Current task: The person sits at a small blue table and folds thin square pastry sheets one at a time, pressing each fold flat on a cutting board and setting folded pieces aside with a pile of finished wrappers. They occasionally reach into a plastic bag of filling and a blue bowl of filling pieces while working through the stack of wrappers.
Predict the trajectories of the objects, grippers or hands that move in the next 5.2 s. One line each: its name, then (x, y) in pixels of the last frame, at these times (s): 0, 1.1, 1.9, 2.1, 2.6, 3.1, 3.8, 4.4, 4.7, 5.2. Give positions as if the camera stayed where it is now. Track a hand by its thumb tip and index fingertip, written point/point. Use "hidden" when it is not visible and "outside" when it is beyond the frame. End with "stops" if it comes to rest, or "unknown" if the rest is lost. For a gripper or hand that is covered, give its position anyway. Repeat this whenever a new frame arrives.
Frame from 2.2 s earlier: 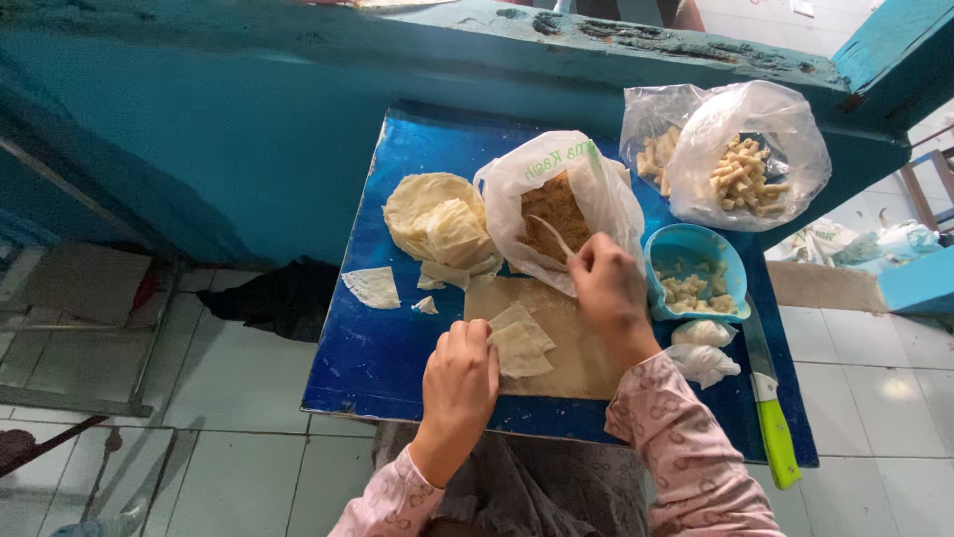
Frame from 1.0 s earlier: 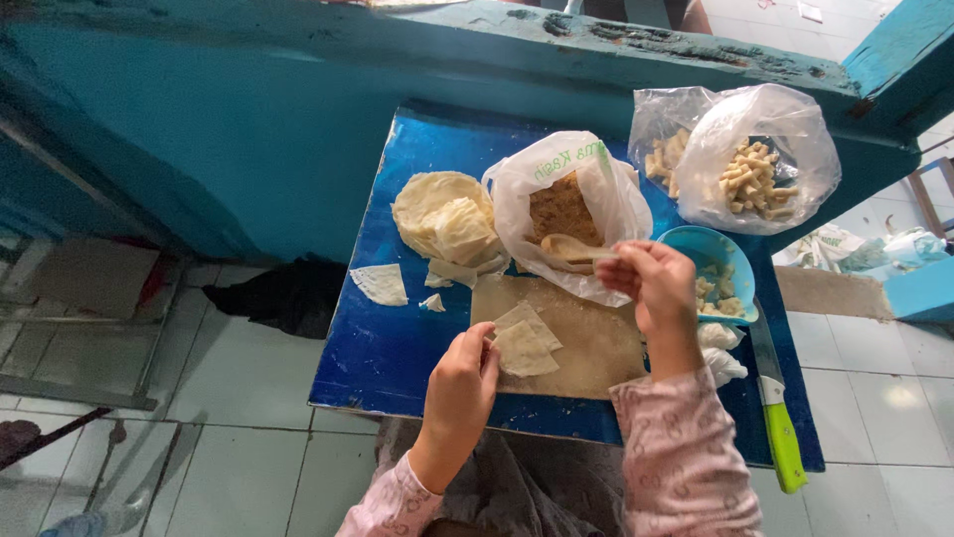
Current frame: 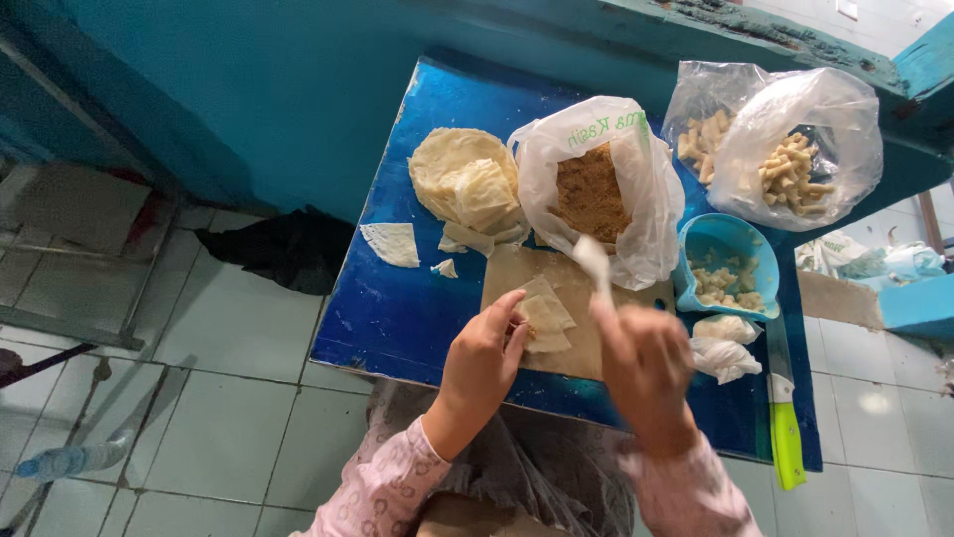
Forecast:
small white plastic spoon: (598, 272) (599, 191) stops
thin pastry wrapper piece: (541, 327) (540, 320) (544, 327) (544, 329) (541, 311) (548, 300) (547, 331) (538, 342) stops
left hand: (523, 329)/(519, 291) (532, 325)/(532, 300) (536, 325)/(539, 311) (528, 337)/(536, 320) (532, 317)/(528, 308) (528, 322)/(534, 311) (530, 352)/(537, 338) (515, 375)/(526, 345) (531, 364)/(542, 337) (522, 360)/(531, 322)
right hand: (607, 317)/(596, 301) (553, 323)/(564, 303) (553, 346)/(552, 322) (562, 348)/(556, 326) (548, 329)/(556, 324) (555, 330)/(555, 320) (559, 353)/(561, 342) (541, 368)/(543, 353) (548, 364)/(547, 345) (547, 357)/(547, 331)

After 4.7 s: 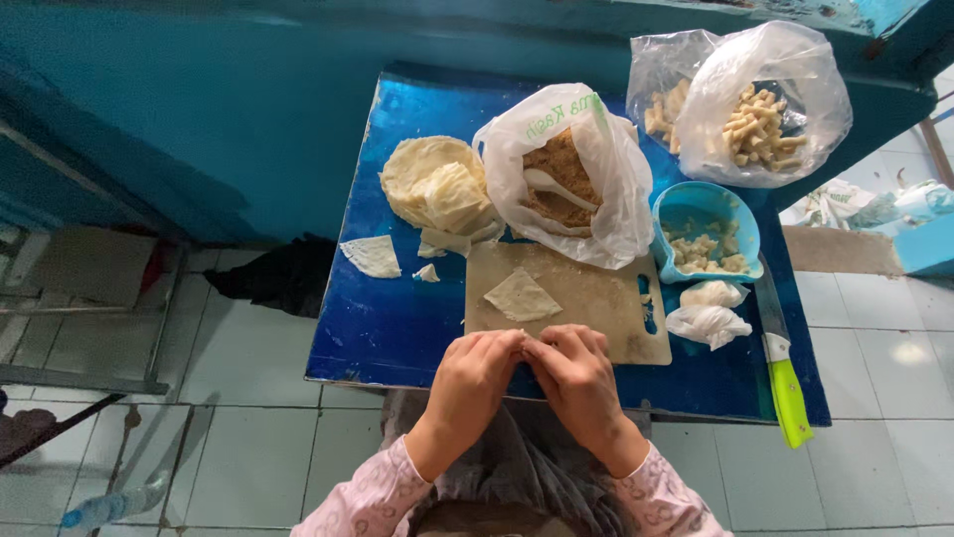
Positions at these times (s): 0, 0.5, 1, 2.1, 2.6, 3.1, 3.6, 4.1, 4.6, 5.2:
small white plastic spoon: (558, 189) (558, 189) (558, 189) (558, 189) (560, 185) (565, 178) (573, 196) (579, 208) (546, 316) (557, 209)
thin pastry wrapper piece: (522, 337) (521, 338) (594, 284) hidden hidden hidden hidden hidden hidden hidden
thin pastry wrapper piece: (520, 297) (520, 297) (520, 297) (543, 305) (539, 302) (525, 317) stops
left hand: (515, 362)/(521, 334) (507, 359)/(510, 320) (498, 305)/(486, 290) (523, 302)/(517, 280) (543, 342)/(559, 302) (503, 306)/(497, 266) (497, 310)/(486, 273) (492, 314)/(480, 276) (490, 318)/(476, 279) (504, 319)/(498, 279)
right hand: (533, 359)/(529, 341) (530, 353)/(526, 328) (604, 303)/(612, 295) (586, 323)/(571, 301) (592, 204)/(592, 204) (584, 193)/(589, 189) (608, 184)/(599, 185) (632, 204)/(622, 199) (589, 319)/(586, 313) (587, 265)/(577, 235)

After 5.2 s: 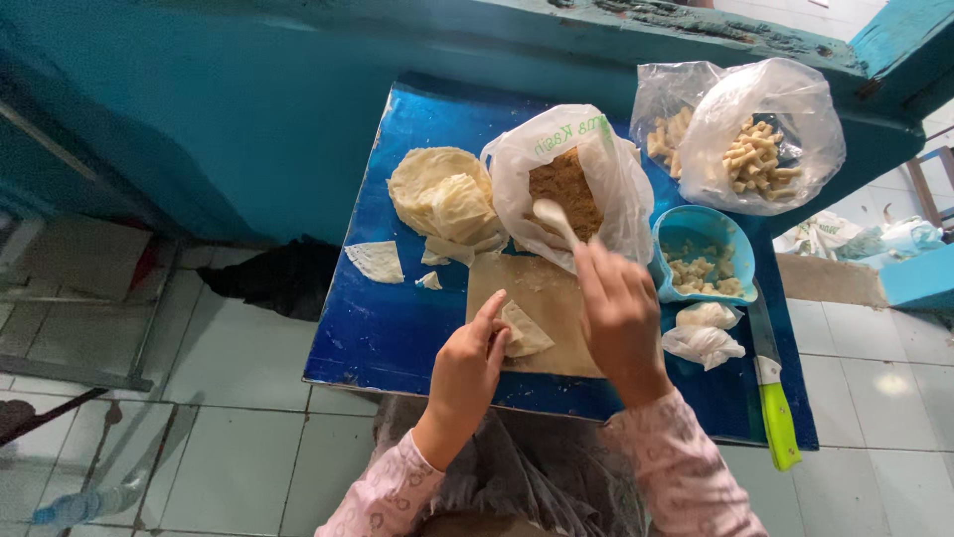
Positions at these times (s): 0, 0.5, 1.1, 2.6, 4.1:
left hand: (505, 331)/(501, 291) (507, 338)/(502, 331) (505, 342)/(508, 321) (505, 321)/(502, 317) (491, 351)/(503, 320)
right hand: (590, 281)/(582, 252) (541, 334)/(547, 332) (526, 338)/(526, 329) (523, 327)/(526, 318) (526, 342)/(520, 318)

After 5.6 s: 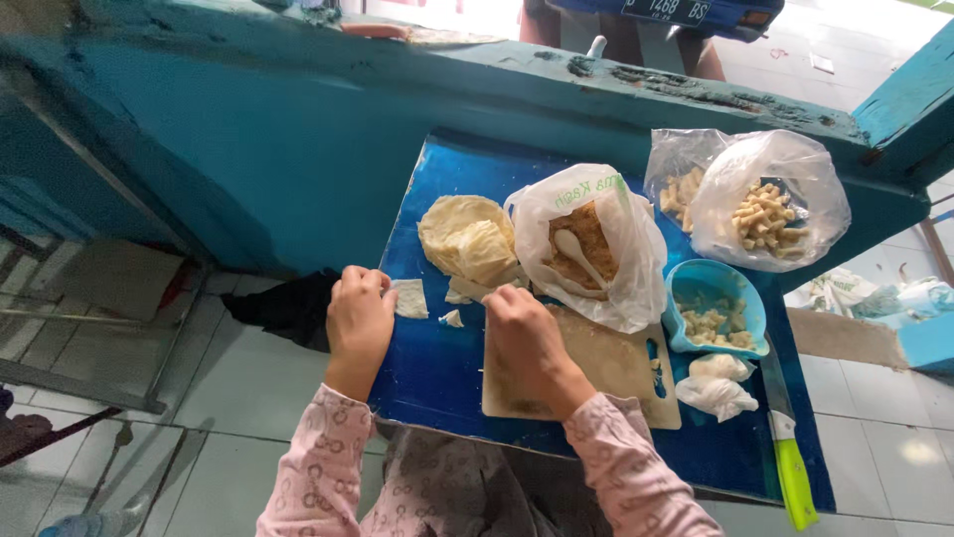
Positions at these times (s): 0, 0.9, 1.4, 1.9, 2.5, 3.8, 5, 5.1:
pale triangular pastry wrapper piece: (405, 297) (544, 377) (554, 393) (554, 393) (537, 371) hidden hidden hidden
thin pastry wrapper piece: (473, 289) (602, 336) (550, 408) (576, 362) (558, 369) (569, 381) (565, 372) (560, 371)
left hand: (396, 292)/(384, 284) (524, 361)/(523, 330) (534, 410)/(538, 394) (548, 376)/(562, 368) (517, 347)/(508, 344) (539, 378)/(525, 366) (534, 359)/(526, 350) (532, 360)/(525, 346)
right hand: (491, 308)/(490, 305) (624, 324)/(628, 297) (578, 403)/(571, 381) (614, 381)/(601, 370) (579, 380)/(576, 363) (673, 371)/(686, 351) (618, 365)/(602, 342) (598, 374)/(566, 341)

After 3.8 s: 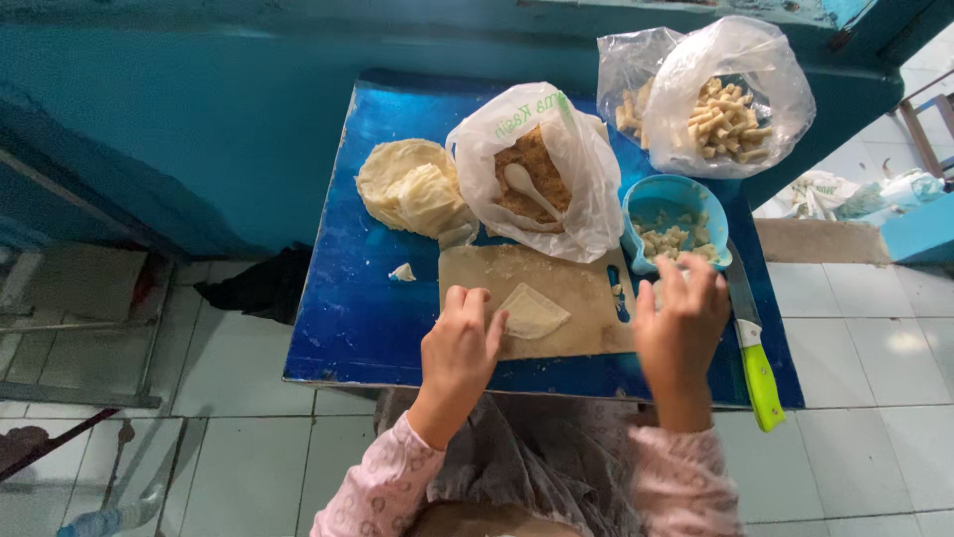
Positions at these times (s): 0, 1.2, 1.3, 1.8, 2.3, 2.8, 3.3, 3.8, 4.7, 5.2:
small white plastic spoon: (531, 191) (531, 191) (531, 191) (531, 191) (531, 191) (535, 185) (526, 164) (546, 195) (557, 201) (565, 213)
left hand: (501, 315)/(486, 304) (499, 297)/(491, 290) (498, 299)/(489, 286) (491, 296)/(483, 297) (494, 304)/(481, 302) stops
right hand: (639, 289)/(651, 267) (583, 291)/(562, 270) (564, 304)/(527, 274) (562, 316)/(511, 284) (568, 269)/(548, 246) (569, 206)/(568, 201) (538, 165)/(541, 157) (569, 182)/(571, 184) (587, 194)/(585, 194) (608, 213)/(604, 212)

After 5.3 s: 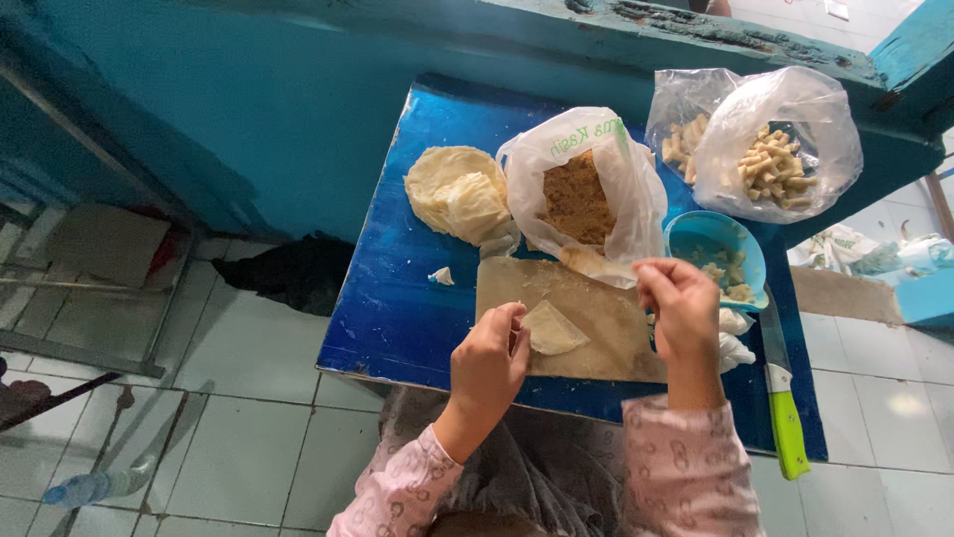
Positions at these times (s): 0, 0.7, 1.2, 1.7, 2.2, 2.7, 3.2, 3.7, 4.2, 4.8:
small white plastic spoon: (602, 268) (581, 319) (596, 227) (615, 233) (569, 338) (600, 239) (584, 204) stops
left hand: (527, 330)/(521, 308) (528, 332)/(522, 309) (530, 333)/(524, 311) (529, 334)/(524, 312) (529, 331)/(523, 310) (541, 337)/(542, 311) (541, 344)/(538, 336) stops
right hand: (643, 269)/(638, 266) (596, 352)/(594, 343) (613, 228)/(614, 227) (649, 235)/(646, 237) (598, 377)/(596, 359) (616, 290)/(610, 270) (570, 336)/(578, 334) (563, 330)/(567, 310) (562, 330)/(571, 325) (564, 338)/(572, 333)

